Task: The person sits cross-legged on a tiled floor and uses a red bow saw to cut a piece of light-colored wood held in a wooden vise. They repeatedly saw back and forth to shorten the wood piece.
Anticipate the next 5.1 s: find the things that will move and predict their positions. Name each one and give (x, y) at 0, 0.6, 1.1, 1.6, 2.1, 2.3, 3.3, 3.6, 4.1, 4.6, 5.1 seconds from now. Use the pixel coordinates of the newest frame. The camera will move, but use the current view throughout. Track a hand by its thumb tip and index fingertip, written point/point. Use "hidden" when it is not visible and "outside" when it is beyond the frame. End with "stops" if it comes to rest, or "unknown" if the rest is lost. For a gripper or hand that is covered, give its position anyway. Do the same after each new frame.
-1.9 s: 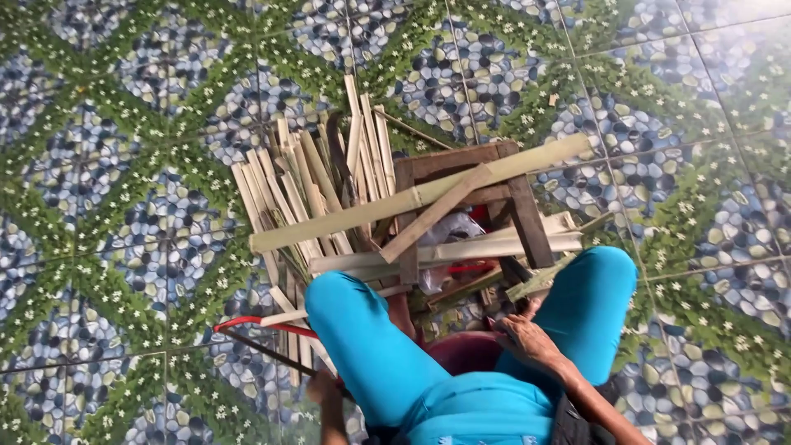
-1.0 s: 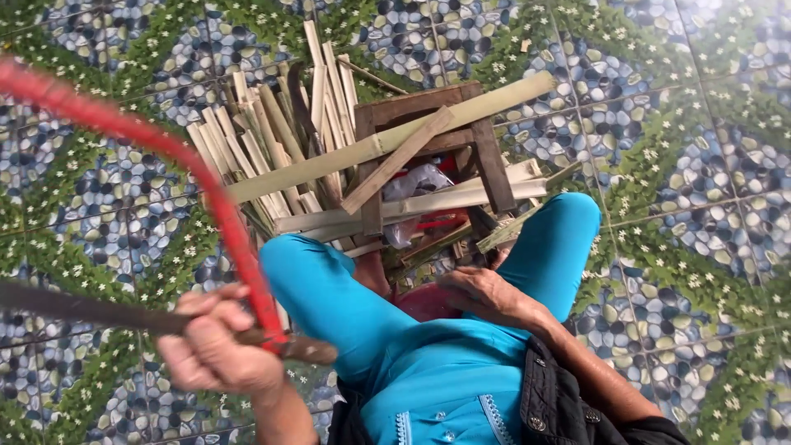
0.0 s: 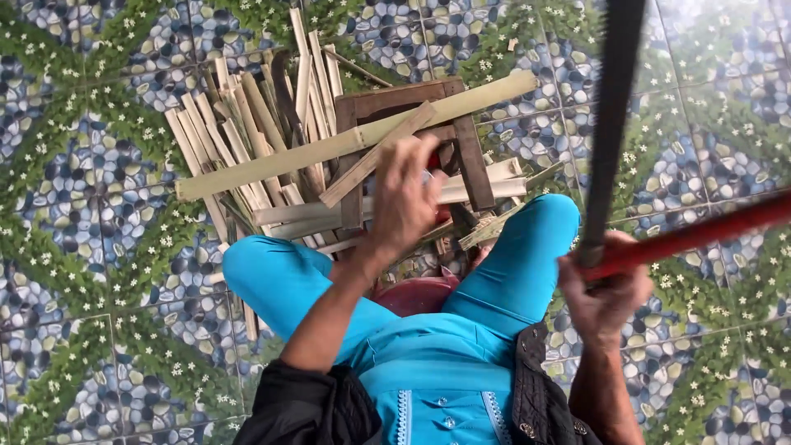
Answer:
red bow saw: (686, 173) (734, 213) (757, 301) (768, 306) (741, 299) (731, 296) (767, 311) (782, 305) (788, 301) (770, 281) (743, 229)
long split bamboo strip: (358, 137) (358, 137) (358, 137) (352, 140) (365, 149) (365, 147) (352, 125) (352, 125) (353, 123) (350, 137) (321, 179)
short brownish bamboo slat: (377, 153) (375, 150) (418, 118) (416, 119) (428, 144) (427, 146) (428, 114) (456, 121) (445, 111) (437, 122) (405, 154)
left hand: (445, 173)/(436, 139) (387, 145)/(386, 125) (431, 112)/(434, 97) (435, 126)/(439, 92) (436, 134)/(455, 119) (438, 135)/(454, 122) (446, 109)/(448, 96) (472, 118)/(480, 102) (466, 124)/(449, 92) (458, 140)/(448, 102) (432, 164)/(416, 132)
right hand: (557, 258)/(582, 250) (610, 253)/(645, 248) (678, 268)/(679, 268) (683, 267)/(684, 260) (681, 262)/(685, 254) (676, 260)/(678, 252) (683, 267)/(685, 263) (678, 265)/(680, 259) (670, 262)/(673, 255) (661, 257)/(663, 247) (600, 249)/(604, 242)

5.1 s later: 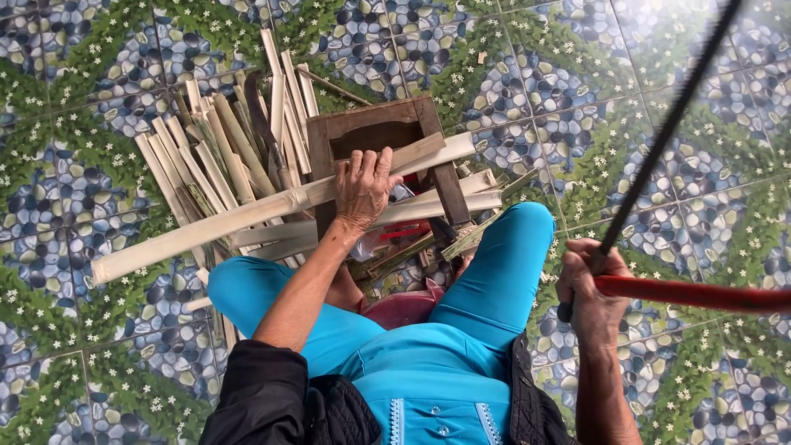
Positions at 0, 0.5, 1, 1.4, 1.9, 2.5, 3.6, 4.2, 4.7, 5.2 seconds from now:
red bow saw: (698, 229) (528, 134) (503, 128) (502, 129) (504, 131) (504, 133) (479, 135) (543, 123) (683, 217) (677, 200)
long split bamboo strip: (289, 201) (289, 199) (291, 198) (289, 198) (285, 200) (284, 202) (289, 201) (287, 197) (275, 161) (315, 162)
short brownish bamboo slat: (376, 171) (377, 165) (391, 165) (403, 160) (401, 160) (399, 162) (404, 159) (401, 157) (369, 111) (359, 128)
left hand: (404, 178)/(386, 148) (402, 174)/(391, 152) (416, 169)/(411, 149) (435, 163)/(429, 147) (434, 164)/(427, 147) (431, 164)/(427, 144) (419, 157)/(421, 138) (413, 153)/(419, 135) (359, 118)/(372, 87) unknown
right hand: (569, 255)/(572, 247) (515, 284)/(529, 258) (503, 286)/(514, 264) (500, 289)/(511, 266) (502, 289)/(511, 266) (502, 292)/(511, 268) (474, 304)/(478, 271) (488, 287)/(497, 254) (574, 272)/(600, 252) (557, 274)/(580, 254)

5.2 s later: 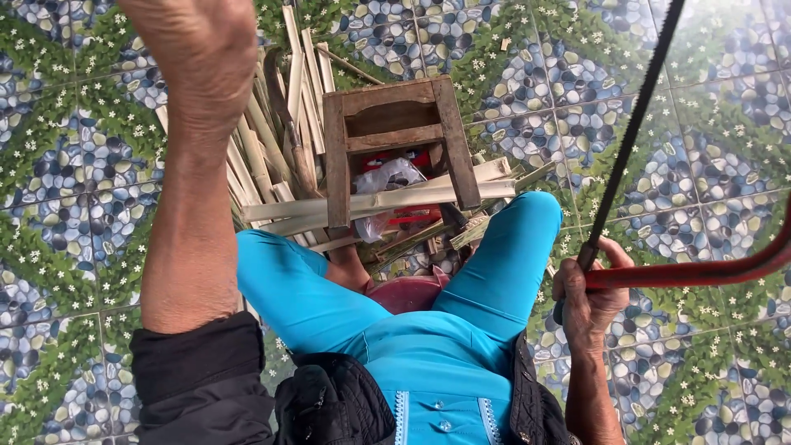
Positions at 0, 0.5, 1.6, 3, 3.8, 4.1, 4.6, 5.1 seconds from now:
red bow saw: (704, 192) (630, 124) (414, 124) (421, 131) (574, 104) (547, 94) (528, 101) (525, 102)
long split bamboo strip: (328, 133) (414, 130) (422, 174) (444, 169) (474, 125) (493, 108) stops
short brownish bamboo slat: (377, 100) (351, 132) (316, 194) (327, 193) (367, 141) (381, 137) (385, 136) (388, 136)
right hand: (571, 262)/(596, 243) (520, 267)/(537, 243) (454, 279)/(458, 253) (439, 280)/(444, 257) (507, 267)/(519, 237) (503, 269)/(513, 243) (495, 270)/(504, 246) (493, 271)/(503, 246)

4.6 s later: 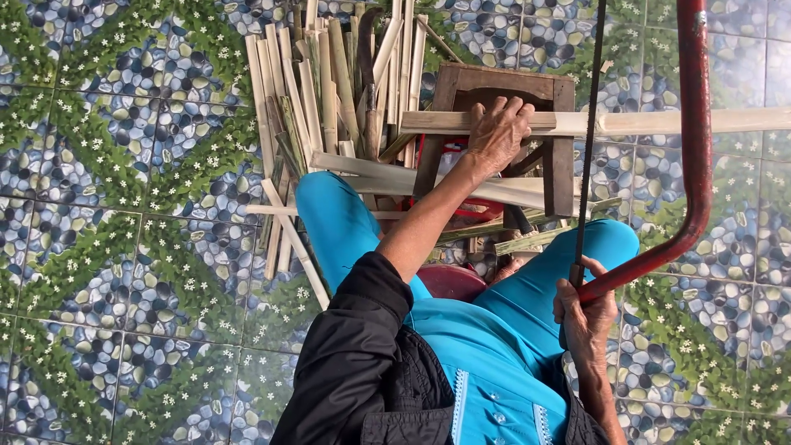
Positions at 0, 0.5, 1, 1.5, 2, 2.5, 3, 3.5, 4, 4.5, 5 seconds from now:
red bow saw: (661, 124) (656, 124) (663, 141) (638, 142) (630, 138) (632, 132) (640, 151) (627, 155) (615, 151) (600, 154) (603, 150)
long split bamboo strip: (601, 124) (601, 124) (598, 123) (598, 122) (599, 122) (595, 123) (578, 120) (579, 122) (592, 120) (567, 123) (567, 122)
short brownish bamboo slat: (478, 121) (481, 123) (472, 125) (471, 126) (478, 127) (481, 127) (508, 129) (490, 135) (483, 135) (472, 135) (469, 136)
left hand: (522, 126)/(526, 112) (524, 130)/(529, 115) (524, 134)/(526, 121) (522, 135)/(526, 118) (527, 136)/(532, 113) (526, 124)/(538, 107) (543, 122)/(545, 118) (533, 124)/(540, 118) (524, 126)/(537, 110) (507, 137)/(530, 110) (508, 139)/(528, 110)
right hand: (564, 282)/(579, 261) (561, 282)/(577, 262) (562, 285)/(582, 259) (555, 284)/(570, 257) (556, 286)/(570, 257) (558, 282)/(571, 259) (557, 279)/(572, 259) (555, 284)/(570, 262) (554, 284)/(569, 261) (554, 285)/(568, 259) (551, 286)/(562, 261)

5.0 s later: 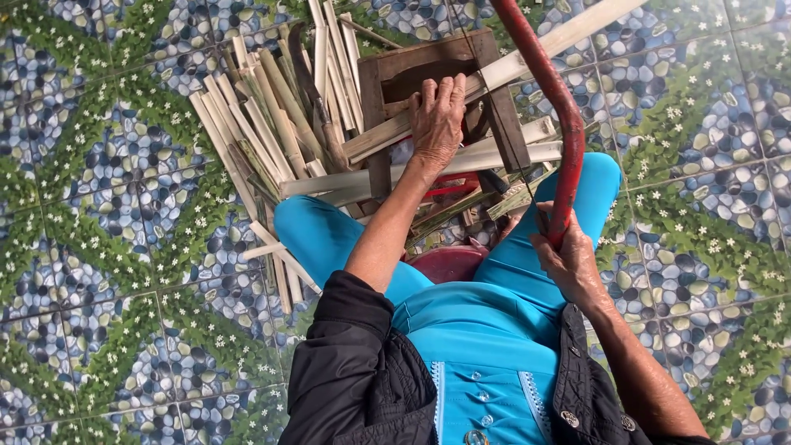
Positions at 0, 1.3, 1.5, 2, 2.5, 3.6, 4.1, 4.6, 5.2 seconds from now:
red bow saw: (538, 89) (537, 79) (539, 80) (541, 78) (540, 80) (569, 84) (574, 76) (573, 75) (557, 61)
long split bamboo strip: (501, 72) (521, 56) (523, 56) (523, 55) (522, 56) (554, 66) (561, 59) stops
short brownish bamboo slat: (413, 119) (417, 114) (418, 113) (419, 112) (418, 112) (433, 103) stops
left hand: (452, 108)/(459, 74) (468, 97)/(463, 75) (468, 97)/(463, 75) (470, 97)/(465, 73) (467, 93)/(463, 73) (470, 98)/(490, 67) (476, 96)/(490, 69) (474, 98)/(492, 68) (482, 91)/(492, 70)

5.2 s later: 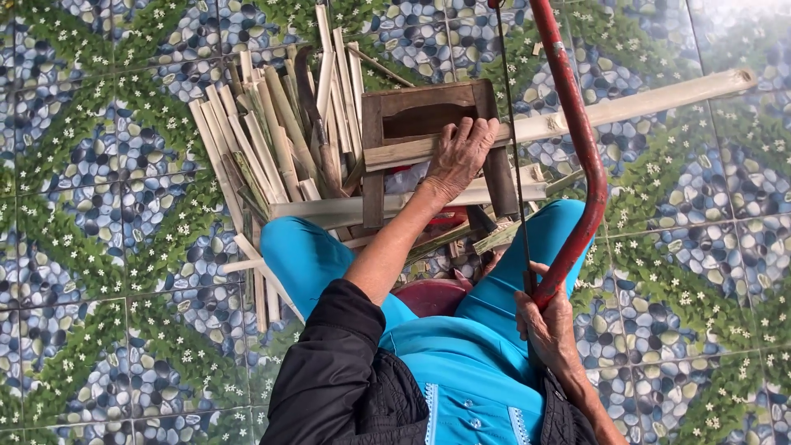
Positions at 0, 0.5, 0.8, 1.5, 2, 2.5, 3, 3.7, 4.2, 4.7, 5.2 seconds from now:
red bow saw: (556, 124) (553, 133) (555, 132) (555, 123) (558, 121) (559, 122) (553, 118) (560, 111) (560, 113) (557, 98) (557, 82)
right hand: (520, 299)/(529, 267) (520, 294)/(532, 265) (519, 293)/(530, 267) (528, 292)/(533, 262) (533, 290)/(534, 265) (530, 289)/(533, 265) (526, 281)/(532, 252) (525, 272)/(529, 245) (528, 273)/(531, 246) (526, 258)/(529, 230) (520, 240)/(523, 213)

